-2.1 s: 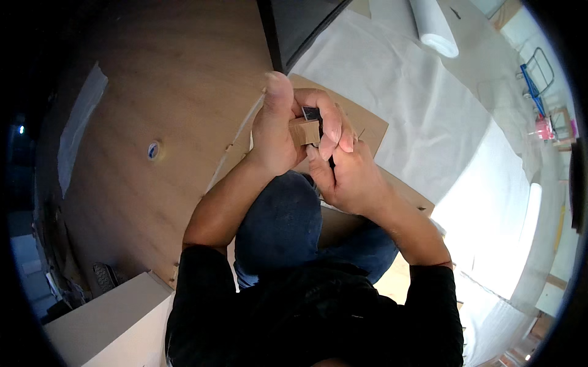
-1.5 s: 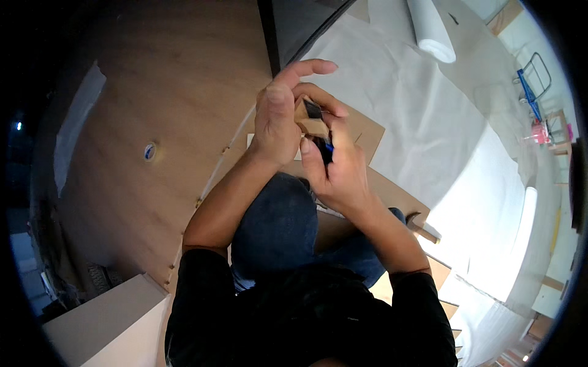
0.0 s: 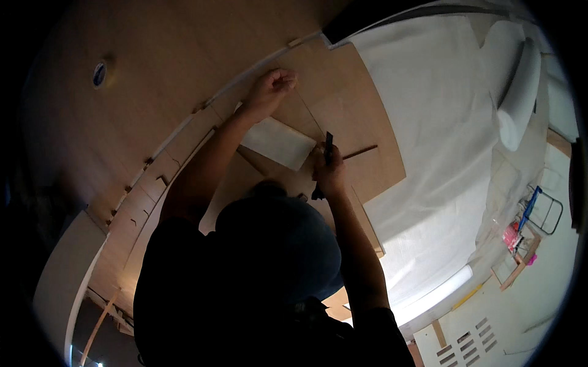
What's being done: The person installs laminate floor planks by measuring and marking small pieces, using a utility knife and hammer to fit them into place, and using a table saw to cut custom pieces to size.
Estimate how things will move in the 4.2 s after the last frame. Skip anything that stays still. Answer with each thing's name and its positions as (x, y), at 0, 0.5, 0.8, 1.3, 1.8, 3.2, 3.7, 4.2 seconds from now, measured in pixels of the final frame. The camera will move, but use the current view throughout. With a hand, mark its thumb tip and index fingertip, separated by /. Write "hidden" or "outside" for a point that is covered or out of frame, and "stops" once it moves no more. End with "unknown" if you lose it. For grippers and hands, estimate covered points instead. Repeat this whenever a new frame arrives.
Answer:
small wooden spacer piece: hidden (292, 43) (297, 42) (294, 42) (294, 42) (287, 42) (265, 29) (287, 44)
blue utility knife: (324, 165) (342, 156) (343, 158) (343, 156) (345, 156) (341, 153) (344, 159) (331, 152)
left hand: (294, 83)/(296, 77) (288, 48)/(284, 44) (291, 48)/(290, 42) (291, 45)/(290, 42) (290, 45)/(291, 42) (290, 14)/(295, 14) (276, 4)/(280, 4) (284, 52)/(280, 36)
right hand: (319, 150)/(323, 146) (336, 143)/(337, 145) (333, 147)/(334, 152) (331, 149)/(332, 152) (332, 148)/(332, 152) (328, 145)/(328, 145) (327, 167)/(346, 154) (357, 262)/(368, 257)

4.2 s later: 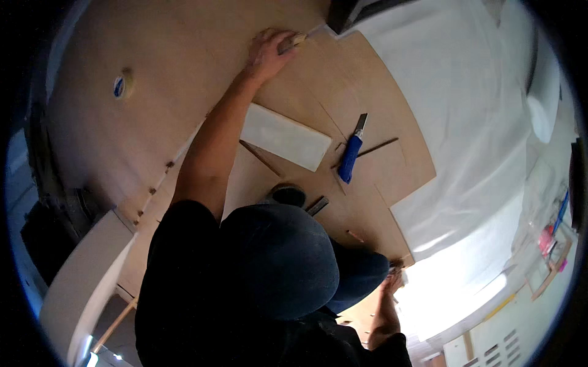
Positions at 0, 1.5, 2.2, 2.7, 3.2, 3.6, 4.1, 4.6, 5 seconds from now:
small wooden spacer piece: (299, 39) (304, 35) (304, 35) (310, 32) (306, 35) (301, 37) stops
claw hammer: (397, 268) (350, 157) (352, 176) (355, 180) (351, 134) (321, 50) (318, 56) (326, 51) (323, 52)
left hand: (297, 48)/(291, 32) (307, 41)/(302, 36) (301, 43)/(301, 35) (307, 41)/(307, 37) (305, 39)/(302, 37) (298, 43)/(297, 39) stops
right hand: (386, 269)/(398, 264) (342, 190)/(351, 182) (341, 209)/(352, 199) (342, 213)/(353, 203) (343, 172)/(354, 159) (327, 87)/(340, 68) (331, 88)/(342, 64) (334, 84)/(349, 60) (335, 84)/(344, 58)

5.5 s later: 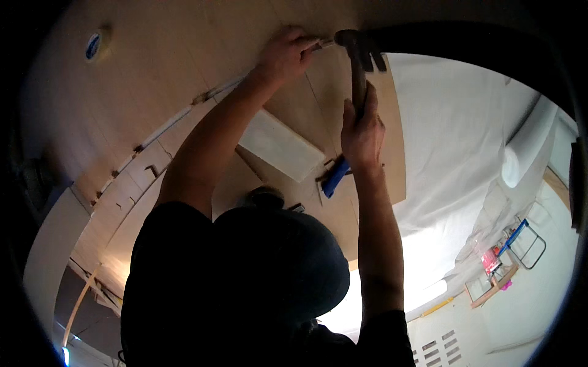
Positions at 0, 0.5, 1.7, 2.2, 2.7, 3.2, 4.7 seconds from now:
claw hammer: (357, 73) (351, 77) (326, 233) (329, 226) stops
white rectangular block: (280, 145) (280, 145) (280, 145) (280, 145) (291, 143) (195, 52) (170, 86)
metal try square: (297, 208) (297, 208) (297, 208) (297, 208) (295, 266) (308, 235) hidden
left hand: (311, 48)/(317, 40) (309, 49)/(317, 40) (263, 81)/(275, 64) (190, 176)/(179, 145) (267, 141)/(300, 116) (199, 66)/(184, 34) (141, 182)/(132, 172)
right hand: (349, 106)/(370, 83) (344, 106)/(363, 82) (335, 241)/(340, 231) (283, 240)/(283, 225) (306, 252)/(308, 242) (319, 236)/(322, 225) (300, 240)/(308, 228)

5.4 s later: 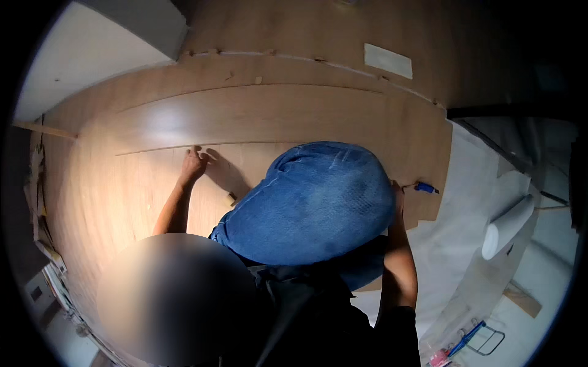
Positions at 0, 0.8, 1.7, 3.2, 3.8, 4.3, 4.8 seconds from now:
long laminate plank: (257, 114) (260, 144) (295, 140) (318, 158) (307, 163) (304, 163) (316, 164)
left hand: (206, 154)/(203, 149) (178, 148)/(184, 148) (217, 143)/(225, 149) (245, 146)/(252, 164) (184, 151)/(172, 150) (186, 150)/(175, 148) (181, 156)/(172, 153)
right hand: (385, 182)/(388, 183) (393, 159)/(388, 167) (390, 172)/(388, 177) (408, 177)/(401, 181) (411, 183)/(414, 186) (415, 186)/(418, 187) (410, 187)/(413, 188)

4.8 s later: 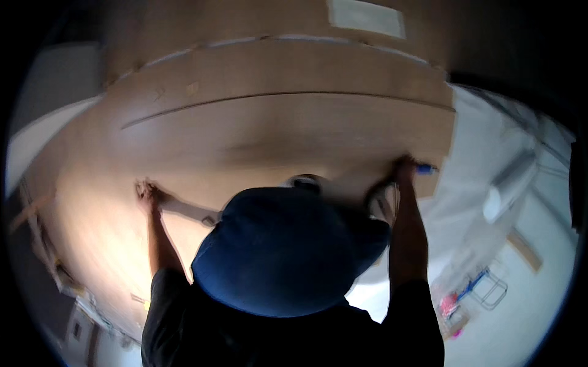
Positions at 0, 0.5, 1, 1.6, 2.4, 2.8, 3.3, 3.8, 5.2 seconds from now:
long laminate plank: (299, 131) (308, 135) (316, 133) (316, 133) (299, 141) (294, 133) (290, 134) (316, 136) (313, 135)
left hand: (149, 178)/(141, 175) (137, 183)/(129, 179) (144, 179)/(134, 172) (145, 176)/(137, 172) (140, 180)/(131, 179) (142, 184)/(133, 180) (146, 180)/(139, 177) (138, 180)/(130, 179) (138, 180)/(131, 180)
right hand: (407, 158)/(410, 157) (400, 152)/(397, 155) (404, 153)/(403, 154) (402, 158)/(404, 159) (431, 82)/(430, 82) (417, 132)/(421, 124) (412, 143)/(420, 133) stops

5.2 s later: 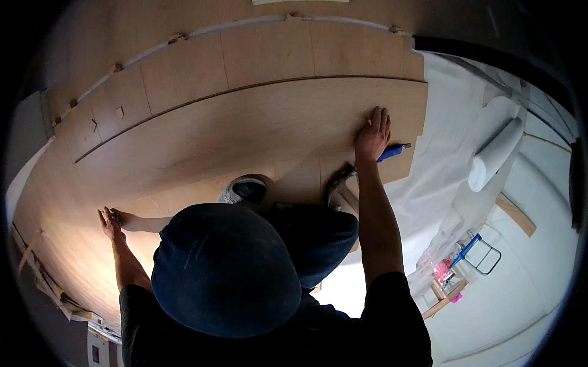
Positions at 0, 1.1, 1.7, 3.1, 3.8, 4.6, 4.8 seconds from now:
long laminate plank: (257, 131) (216, 137) (260, 128) (329, 111) (316, 112) (202, 128) (236, 131)
left hand: (106, 208)/(101, 208) (112, 202)/(104, 202) (281, 125)/(295, 106) (327, 136)/(338, 119) (326, 133)/(340, 115) (197, 144)/(210, 120) (244, 117)/(257, 97)
right hand: (370, 120)/(379, 107) (376, 120)/(381, 110) (367, 122)/(377, 108) (428, 79)/(425, 81) (418, 137)/(422, 133) (367, 215)/(371, 217) (363, 185)/(370, 192)

